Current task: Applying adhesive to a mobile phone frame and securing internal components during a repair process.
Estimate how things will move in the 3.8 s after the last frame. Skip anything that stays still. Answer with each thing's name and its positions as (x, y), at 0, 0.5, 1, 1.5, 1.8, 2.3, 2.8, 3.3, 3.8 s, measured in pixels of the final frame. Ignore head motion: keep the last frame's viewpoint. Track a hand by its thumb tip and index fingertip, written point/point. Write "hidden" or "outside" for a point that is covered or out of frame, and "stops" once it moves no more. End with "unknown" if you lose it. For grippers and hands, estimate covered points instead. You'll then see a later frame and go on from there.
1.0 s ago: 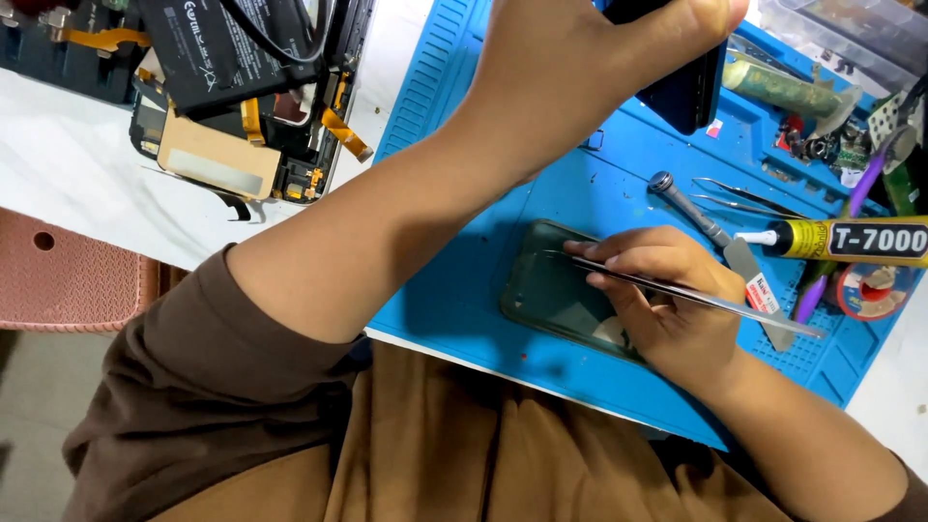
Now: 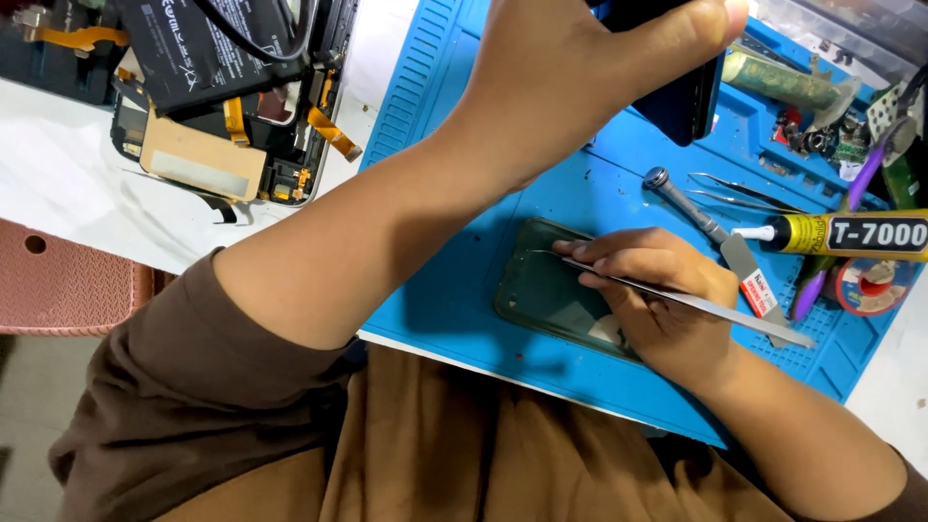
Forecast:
black mobile phone: hidden hidden (684, 81) (679, 65) (678, 65) (671, 32) (668, 36) (666, 39) outside
long silver tweezers: (674, 296) (674, 288) (679, 280) (665, 278) (665, 273) (690, 267) (667, 288) (667, 280) (889, 248)
right hand: (597, 277)/(595, 271) (592, 272)/(602, 261) (597, 268)/(610, 258) (592, 268)/(607, 258) (601, 268)/(610, 256) (615, 274)/(614, 252) (602, 284)/(606, 263) (607, 281)/(606, 264) (816, 274)/(809, 250)

